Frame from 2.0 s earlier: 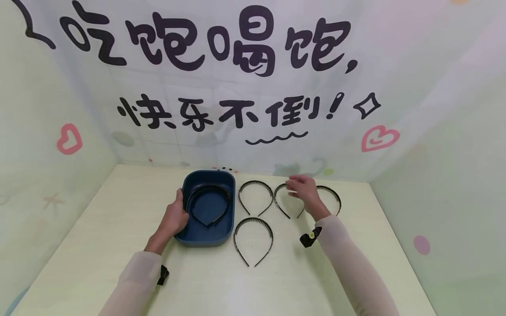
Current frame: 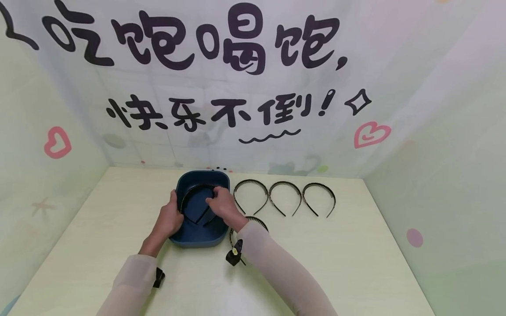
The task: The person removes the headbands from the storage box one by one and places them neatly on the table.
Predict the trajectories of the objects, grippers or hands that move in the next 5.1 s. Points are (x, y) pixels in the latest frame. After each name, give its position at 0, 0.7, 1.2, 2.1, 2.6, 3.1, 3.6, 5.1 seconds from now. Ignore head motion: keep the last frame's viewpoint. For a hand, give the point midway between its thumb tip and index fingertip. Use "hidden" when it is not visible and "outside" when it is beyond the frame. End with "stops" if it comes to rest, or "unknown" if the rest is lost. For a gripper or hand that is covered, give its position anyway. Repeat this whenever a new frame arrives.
black toothed headband: (200, 205) (200, 204) (205, 201) (248, 199) (263, 207) (275, 217) (283, 224) (290, 235)
right hand: (203, 193) (204, 198) (217, 193) (258, 194) (273, 202) (284, 212) (292, 220) (302, 225)

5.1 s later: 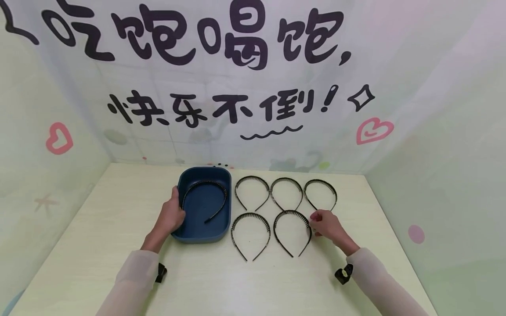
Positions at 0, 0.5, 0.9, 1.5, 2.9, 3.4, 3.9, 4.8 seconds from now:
black toothed headband: (204, 201) (204, 201) (204, 201) (204, 201) (202, 195) (203, 194) (207, 191) (246, 193)
right hand: (303, 222) (280, 205) (245, 195) (207, 192) (202, 191) (211, 185) (219, 184) (256, 183)

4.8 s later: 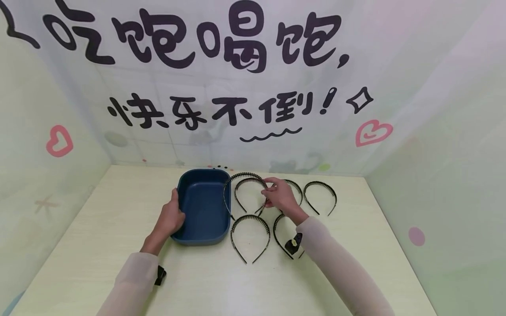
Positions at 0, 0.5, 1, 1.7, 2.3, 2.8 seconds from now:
black toothed headband: (246, 195) (270, 198) (291, 209) (320, 222) (336, 233) (335, 238)
right hand: (255, 186) (279, 191) (301, 203) (329, 216) (344, 229) (343, 232)

